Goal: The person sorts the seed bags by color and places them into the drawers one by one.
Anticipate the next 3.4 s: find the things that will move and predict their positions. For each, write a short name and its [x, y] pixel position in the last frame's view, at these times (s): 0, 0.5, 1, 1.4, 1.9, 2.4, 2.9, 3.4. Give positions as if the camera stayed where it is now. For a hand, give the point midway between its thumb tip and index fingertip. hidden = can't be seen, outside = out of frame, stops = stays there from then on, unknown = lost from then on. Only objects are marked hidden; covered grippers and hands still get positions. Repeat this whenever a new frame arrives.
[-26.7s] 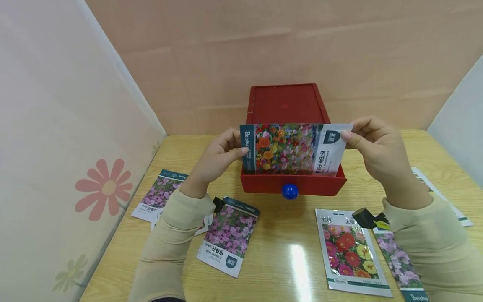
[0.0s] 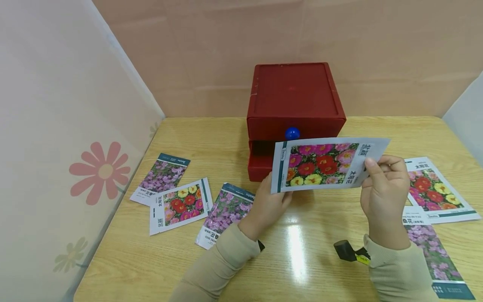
red and yellow flower seed packet: [327, 164] [327, 164] [328, 160] [328, 160] [330, 157] [326, 157] [321, 155] [315, 157]
red drawer with blue knob: [264, 166] [264, 170] [265, 172] [287, 187] [291, 185] stops
left hand: [297, 181] [298, 189] [298, 193] [298, 200] [299, 204] [298, 207] [298, 211] [298, 213]
right hand: [381, 159] [380, 159] [381, 158] [382, 158] [385, 158] [381, 158] [376, 156] [369, 156]

